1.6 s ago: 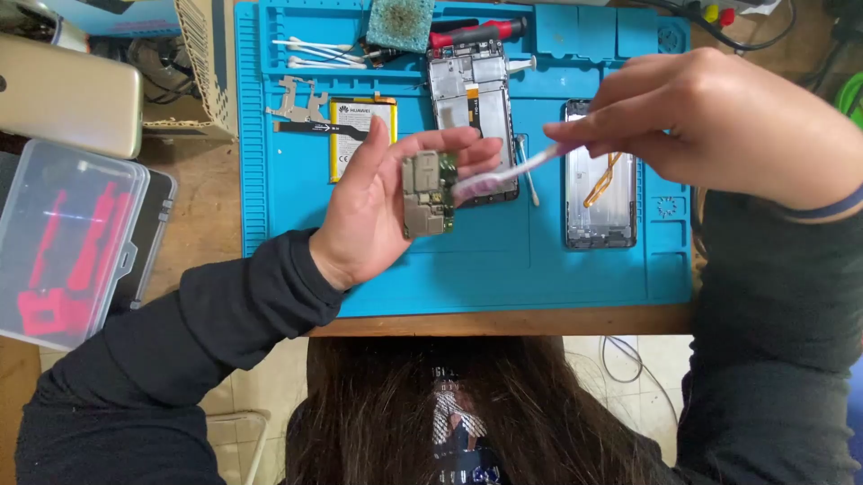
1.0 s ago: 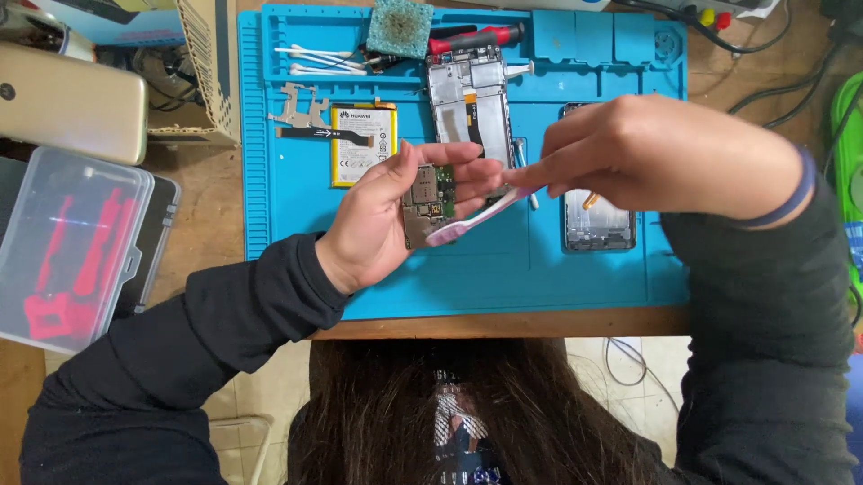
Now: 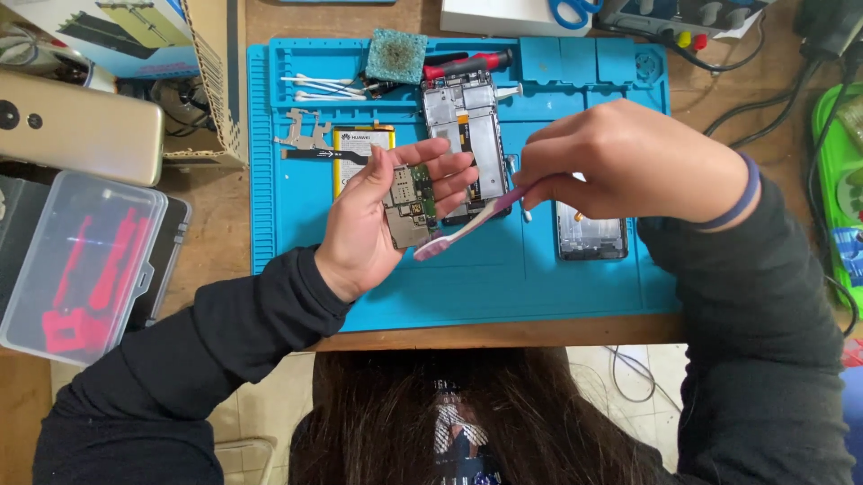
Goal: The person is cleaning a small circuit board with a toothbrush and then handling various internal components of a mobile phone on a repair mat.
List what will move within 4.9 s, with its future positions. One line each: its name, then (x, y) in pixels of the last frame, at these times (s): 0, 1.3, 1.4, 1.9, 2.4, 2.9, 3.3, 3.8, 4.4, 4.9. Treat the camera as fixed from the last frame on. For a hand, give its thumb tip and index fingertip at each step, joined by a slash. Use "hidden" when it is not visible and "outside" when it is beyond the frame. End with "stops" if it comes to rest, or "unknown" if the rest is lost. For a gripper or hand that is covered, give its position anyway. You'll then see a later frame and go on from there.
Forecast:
pink, white and green toothbrush: (515, 197) (519, 178) (512, 168) (510, 185) (496, 181) (508, 168) (505, 165) (498, 152) (531, 148) (492, 193)
phone motherboard with metal shields: (409, 203) (408, 200) (409, 200) (419, 213) (417, 213) (419, 210) (418, 211) (415, 214) (417, 215) (419, 221)
left hand: (381, 147)/(444, 145) (375, 143)/(439, 138) (374, 143)/(439, 135) (392, 159)/(453, 152) (390, 158)/(455, 150) (389, 155)/(456, 148) (365, 148)/(459, 151) (363, 145)/(458, 152) (363, 144)/(458, 149) (357, 145)/(464, 159)
right hand: (526, 200)/(523, 196) (535, 188)/(539, 178) (526, 175)/(531, 170) (530, 183)/(527, 182) (513, 183)/(512, 182) (521, 173)/(524, 171) (519, 170)/(519, 166) (515, 156)/(515, 150) (547, 160)/(552, 146) (503, 203)/(503, 193)

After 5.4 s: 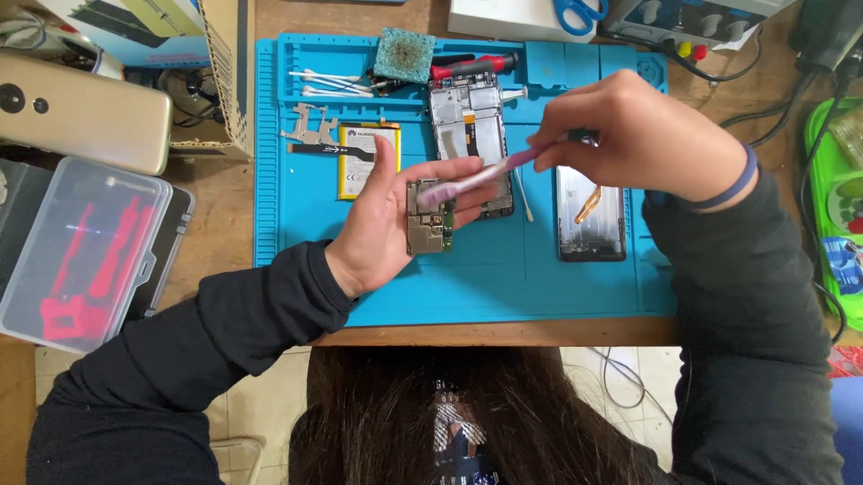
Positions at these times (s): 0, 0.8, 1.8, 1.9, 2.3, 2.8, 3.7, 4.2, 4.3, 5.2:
pink, white and green toothbrush: (523, 156) (547, 131) (545, 163) (558, 150) (524, 175) (547, 149) (512, 173) (532, 154) (507, 180) (535, 157)
phone motherboard with metal shields: (429, 216) (429, 224) (442, 237) (439, 238) (435, 231) (436, 220) (426, 209) (419, 202) (419, 207) (440, 241)
left hand: (380, 143)/(483, 165) (457, 211)/(483, 180) (446, 184)/(503, 198) (445, 182)/(500, 190) (434, 175)/(488, 186) (420, 161)/(485, 170) (405, 150)/(470, 155) (385, 139)/(458, 146) (388, 142)/(460, 148) (450, 189)/(500, 186)
right hand: (538, 167)/(541, 154) (592, 93)/(585, 78) (554, 146)/(546, 135) (579, 127)/(571, 118) (530, 169)/(526, 157) (564, 127)/(561, 123) (519, 166)/(516, 152) (542, 138)/(537, 130) (515, 166)/(515, 155) (549, 139)/(547, 128)

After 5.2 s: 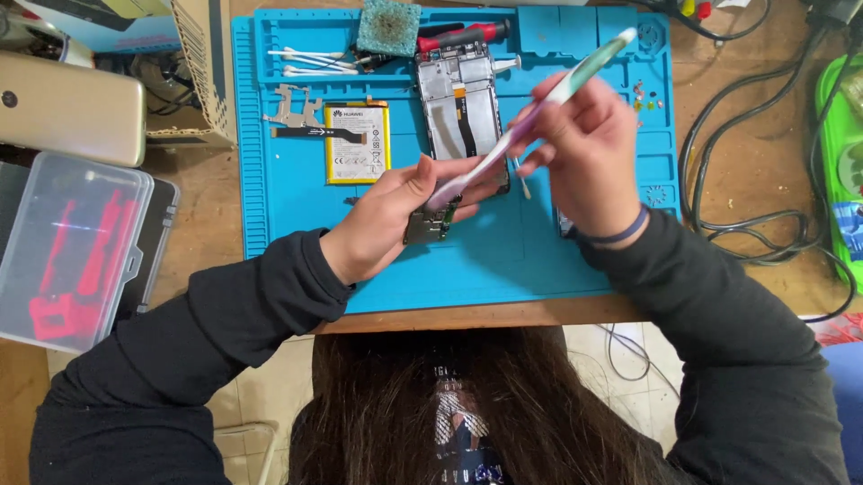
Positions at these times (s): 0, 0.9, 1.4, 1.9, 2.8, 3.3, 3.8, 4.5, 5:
pink, white and green toothbrush: (526, 127) (591, 95) (584, 100) (575, 134) (523, 182) (523, 179) (554, 174) (560, 187) (560, 187)
phone motherboard with metal shields: (429, 220) (364, 123) (309, 133) (394, 156) (399, 203) (384, 208) (423, 150) (432, 144) (472, 96)
phone chassis with black ribbon cable: (461, 121) (461, 121) (461, 121) (461, 121) (457, 187) stops
left hand: (435, 164)/(491, 159) (376, 152)/(405, 81) (333, 120)/(306, 102) (398, 123)/(406, 115) (424, 176)/(426, 157) (417, 173)/(417, 162) (415, 147)/(414, 109) (444, 155)/(431, 110) (441, 140)/(430, 79)
right hand: (540, 106)/(538, 95) (622, 67)/(615, 74) (614, 69)/(603, 81) (602, 70)/(580, 107) (499, 168)/(495, 154) (499, 152)/(510, 139) (519, 157)/(531, 81) (466, 171)/(466, 155) (510, 108)/(506, 114)

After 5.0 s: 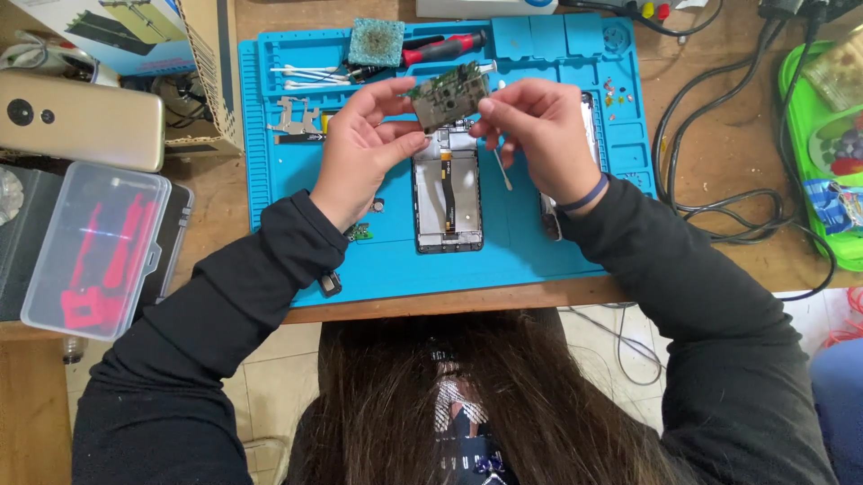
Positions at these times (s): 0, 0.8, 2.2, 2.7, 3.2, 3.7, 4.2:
phone motherboard with metal shields: (449, 97) (442, 121) (444, 138) stops
left hand: (424, 138)/(411, 84) (416, 140)/(410, 84) (414, 159)/(424, 130) (415, 156)/(423, 136) (416, 156)/(425, 141) (421, 159)/(426, 147) (426, 163)/(420, 154)
right hand: (483, 105)/(480, 111) (474, 145)/(477, 98) (478, 154)/(469, 133) (481, 146)/(467, 132) (480, 145)/(468, 134) (492, 131)/(466, 136) (488, 135)/(470, 148)

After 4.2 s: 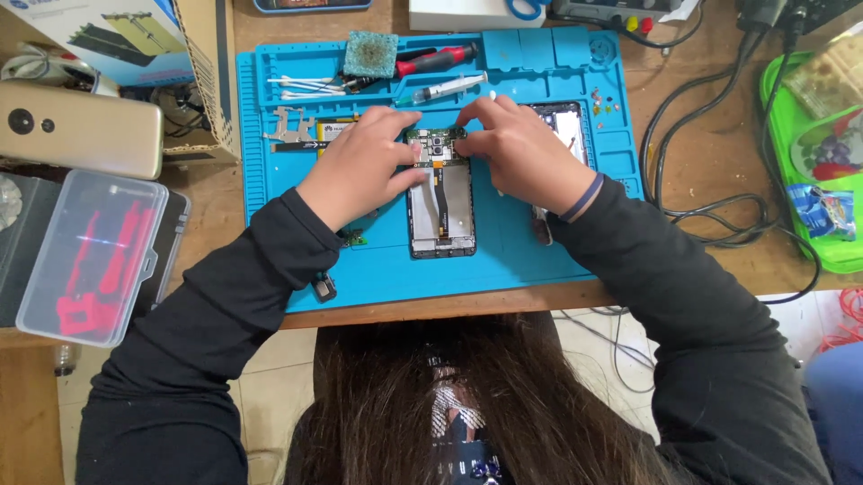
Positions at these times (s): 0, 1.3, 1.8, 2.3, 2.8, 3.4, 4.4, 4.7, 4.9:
left hand: (420, 171)/(413, 162) (431, 203)/(446, 152) (437, 207)/(445, 153) (441, 206)/(445, 154) (444, 201)/(440, 162) (412, 158)/(411, 116) (422, 168)/(424, 106) stops
right hand: (479, 144)/(462, 156) (492, 134)/(487, 128) (495, 154)/(472, 146) (483, 149)/(463, 149) (500, 136)/(470, 150) (462, 258)/(502, 229) (457, 168)/(448, 108) (460, 155)/(460, 105) (459, 164)/(456, 114)

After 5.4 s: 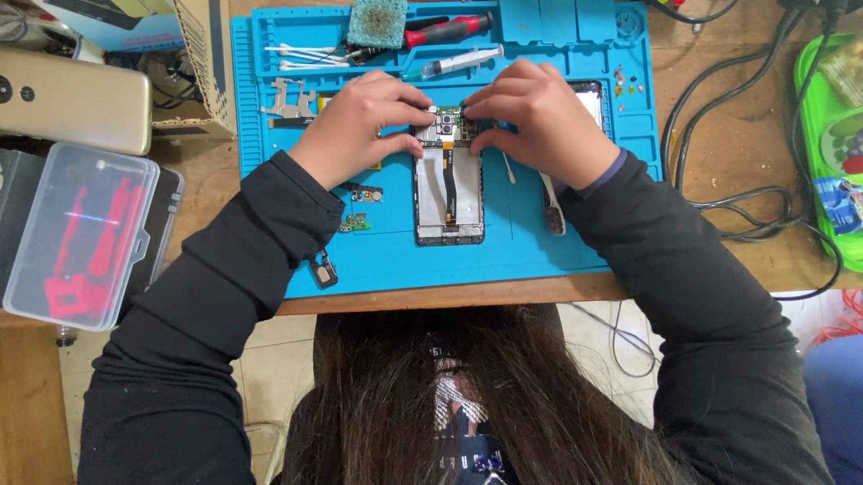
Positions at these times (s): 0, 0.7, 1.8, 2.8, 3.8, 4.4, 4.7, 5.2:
small green circuit board: (353, 224) (353, 224) (353, 224) (353, 224) hidden (410, 126) (414, 130) (420, 128)
small black phone component with round metal part: (363, 193) (363, 193) (363, 193) (363, 193) (365, 201) (375, 206) stops
clear syringe with green tip: (461, 61) (461, 61) (461, 61) (461, 61) (461, 61) (460, 66) (471, 66) (517, 79)
left hand: (422, 147)/(430, 120) (424, 144)/(425, 131) (426, 173)/(423, 146) (342, 121)/(312, 103) (395, 237)/(388, 228) (420, 145)/(425, 119) (425, 146)/(429, 123) (360, 78)/(430, 103)
right hand: (471, 149)/(467, 113) (468, 146)/(462, 123) (499, 137)/(470, 136) (440, 224)/(477, 230) (458, 178)/(475, 179) (490, 92)/(473, 65) (486, 81)/(480, 54) (535, 53)/(528, 36)

